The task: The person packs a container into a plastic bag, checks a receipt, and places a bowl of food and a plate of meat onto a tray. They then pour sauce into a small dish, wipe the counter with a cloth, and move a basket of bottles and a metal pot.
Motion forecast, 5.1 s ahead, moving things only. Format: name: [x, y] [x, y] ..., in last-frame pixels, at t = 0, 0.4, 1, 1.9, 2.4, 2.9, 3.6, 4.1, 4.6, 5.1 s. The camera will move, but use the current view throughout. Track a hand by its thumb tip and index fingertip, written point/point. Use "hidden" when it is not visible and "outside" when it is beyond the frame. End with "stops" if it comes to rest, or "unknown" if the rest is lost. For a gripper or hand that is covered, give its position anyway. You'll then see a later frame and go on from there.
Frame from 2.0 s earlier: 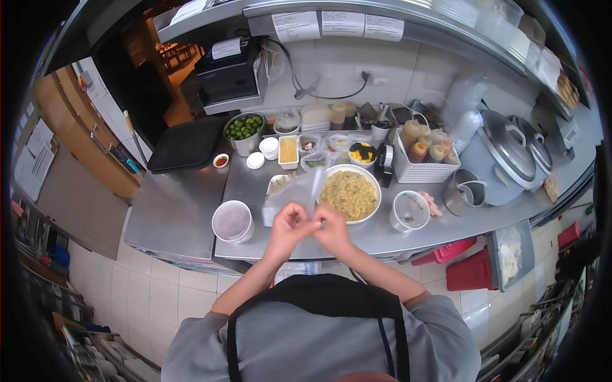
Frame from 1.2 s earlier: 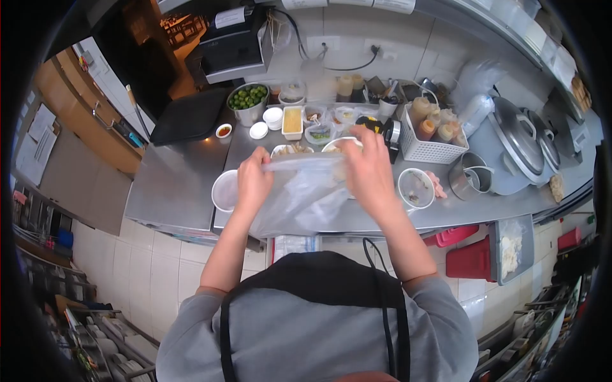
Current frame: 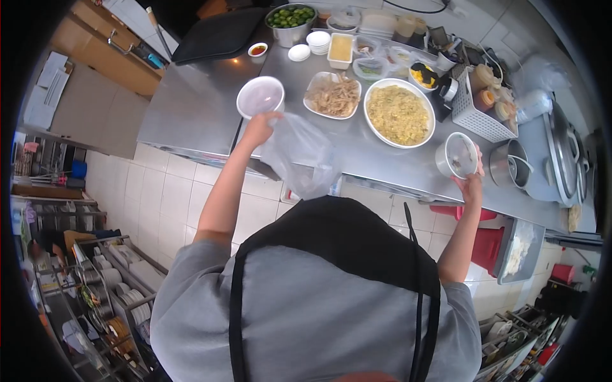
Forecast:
translucent plastic bag: [301, 156] [286, 129] [258, 135] [222, 116] [222, 116] [222, 116] [264, 120] [255, 107] [250, 113] [271, 120]
white tub with clear domed lid: [458, 156] [408, 110] [262, 118] hidden hidden hidden [269, 122] stops
wrapped napkin and cutlery packet: hidden hidden hidden hidden hidden [121, 120] [282, 91] [238, 111] hidden hidden
left hand: [265, 127]/[279, 115] [245, 107]/[255, 86] [246, 135]/[251, 107] [156, 150]/[161, 153] [149, 144]/[151, 144] [111, 131]/[116, 125] [232, 116]/[236, 98] [201, 91]/[205, 84] [196, 88]/[202, 89] [245, 29]/[260, 11]
right hand: [467, 171]/[468, 160] [444, 139]/[442, 117] [309, 114]/[301, 97] [199, 97]/[202, 94] [163, 116]/[165, 113] [151, 113]/[157, 104] [295, 84]/[297, 80] [240, 117]/[239, 111] outside outside/[341, 2]

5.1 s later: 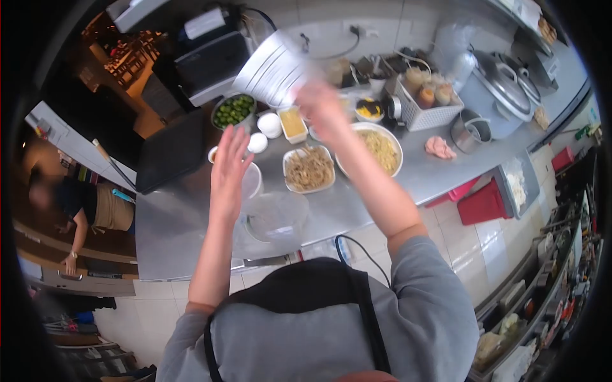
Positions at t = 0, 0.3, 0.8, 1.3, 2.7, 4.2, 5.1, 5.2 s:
translucent plastic bag: [274, 218] [274, 218] [274, 218] [274, 218] [264, 221] [149, 192] [158, 159] [158, 159]
white tub with clear domed lid: [273, 220] [273, 220] [273, 220] [273, 220] [273, 220] [167, 207] hidden hidden
long paper receipt: [275, 72] [265, 142] [263, 161] [268, 161] [272, 236] hidden hidden hidden
left hand: [236, 153]/[234, 127] [257, 141]/[260, 133] [252, 158]/[254, 152] [260, 157]/[259, 151] [206, 237]/[201, 217] [121, 148]/[118, 133] [162, 45]/[149, 39] [194, 23]/[173, 22]
right hand: [296, 88]/[302, 92] [390, 107]/[389, 106] [406, 116]/[405, 116] [409, 141]/[409, 142] [266, 224]/[264, 216] [295, 214]/[296, 207] [329, 211]/[330, 200] [337, 197]/[338, 185]

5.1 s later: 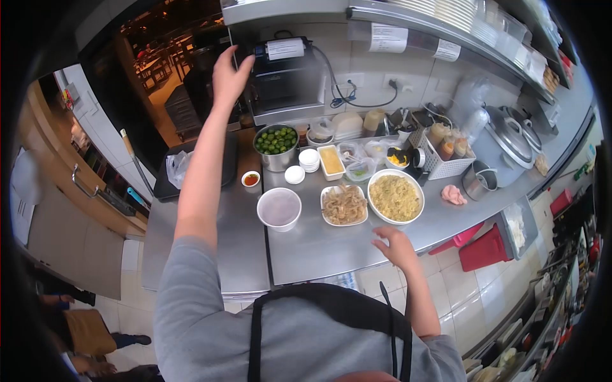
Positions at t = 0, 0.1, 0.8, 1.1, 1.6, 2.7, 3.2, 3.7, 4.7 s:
white tub with flat lid: [279, 209] [279, 209] [279, 209] [279, 209] [279, 209] [279, 209] [278, 209] [296, 226] [292, 229]
left hand: [251, 55]/[235, 44] [283, 45]/[258, 36] outside outside outside [266, 131]/[264, 132] [260, 214]/[257, 203] [284, 217]/[277, 205] [418, 170]/[419, 173]
right hand: [375, 240]/[377, 230] [386, 227]/[387, 217] [446, 198]/[445, 192] [446, 202]/[446, 195] [455, 192]/[456, 186] [453, 59]/[450, 53] [450, 59]/[453, 58] [448, 100]/[445, 97] [436, 173]/[433, 174]

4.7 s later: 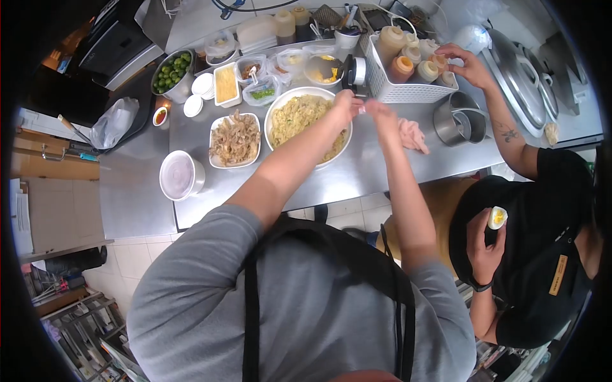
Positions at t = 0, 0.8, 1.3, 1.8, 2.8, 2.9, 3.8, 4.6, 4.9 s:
short paper receipt: hidden hidden hidden hidden [249, 92] [248, 110] [251, 142] [202, 179] [216, 176]
left hand: [353, 90]/[358, 93] [213, 88]/[212, 77] [161, 143]/[161, 141] [179, 155]/[181, 153] [225, 94]/[233, 84] [232, 105]/[238, 100] [236, 138]/[238, 130] [167, 198]/[171, 189] [153, 209]/[149, 203]
right hand: [369, 102]/[366, 102] [282, 175]/[281, 176] [192, 198]/[199, 203] [202, 189]/[207, 180] [290, 94]/[292, 86] [353, 86]/[359, 78] [357, 115]/[356, 121] [176, 177]/[175, 166] [185, 174]/[180, 169]

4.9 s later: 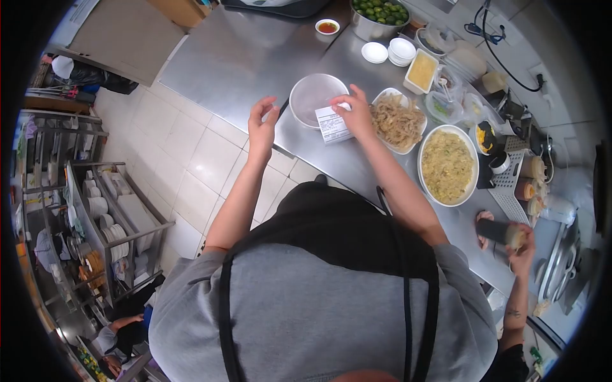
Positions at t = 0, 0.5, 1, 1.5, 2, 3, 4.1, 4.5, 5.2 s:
white tub with flat lid: [318, 100] [322, 102] [333, 104] [348, 111] [359, 117] [345, 112] stops
short paper receipt: [335, 123] [337, 122] [344, 118] [348, 111] [355, 106] stops
pink cloth: [483, 224] [483, 224] [486, 234] [481, 223] [458, 236] [461, 229] stops
translucent plastic bag: hidden hidden hidden hidden hidden hidden [329, 181] [298, 202] [353, 181]
clear storage box with red clip: hidden hidden hidden hidden hidden [334, 169] [326, 182] stops
left hand: [277, 105]/[274, 96] [295, 97]/[300, 87] [302, 103]/[300, 92] [306, 105]/[304, 96] [304, 104]/[301, 99] [257, 218]/[258, 217] [271, 211]/[271, 211] [298, 209]/[300, 210] [359, 173]/[364, 155]
right hand: [335, 104]/[335, 95] [442, 135]/[444, 134] [488, 213]/[490, 218] [473, 211]/[479, 207] [448, 240]/[452, 240] [331, 180]/[334, 174] [331, 178]/[332, 177] [302, 211]/[303, 210] [392, 220]/[389, 217]

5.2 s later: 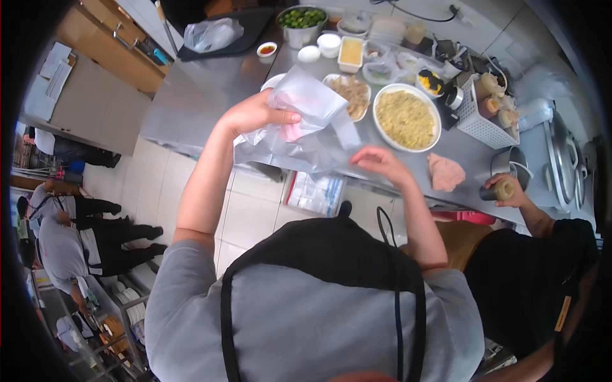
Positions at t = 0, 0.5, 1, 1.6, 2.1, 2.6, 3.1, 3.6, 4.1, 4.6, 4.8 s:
white tub with flat lid: [272, 86] [272, 86] [272, 86] [272, 86] [272, 86] [272, 86] [272, 86] [279, 98] [245, 99] [270, 117] [270, 115]
short paper receipt: [300, 93] [300, 93] [300, 93] [300, 93] [300, 93] [300, 93] [300, 93] [300, 102] [281, 95] [296, 124] [295, 122]
translucent plastic bag: [298, 124] [315, 59] [307, 63] [370, 54] [371, 52] [367, 38] [280, 152] [283, 148] [290, 138] [278, 141] [278, 143]
left hand: [297, 112]/[301, 104] [334, 38]/[337, 33] [279, 34]/[285, 33] [358, 66]/[348, 57] [368, 43]/[373, 21] [330, 39]/[338, 20] [229, 153]/[242, 141] [230, 152]/[243, 129] [245, 126]/[242, 110] [250, 139]/[251, 108] [250, 139]/[253, 108]
right hand: [359, 162]/[355, 162] [343, 86]/[351, 87] [368, 67]/[347, 61] [347, 70]/[350, 66] [409, 46]/[410, 40] [386, 25]/[373, 19] [297, 138]/[292, 139] [295, 83]/[291, 82] [267, 77]/[259, 78] [289, 97]/[293, 98] [290, 93]/[292, 92]

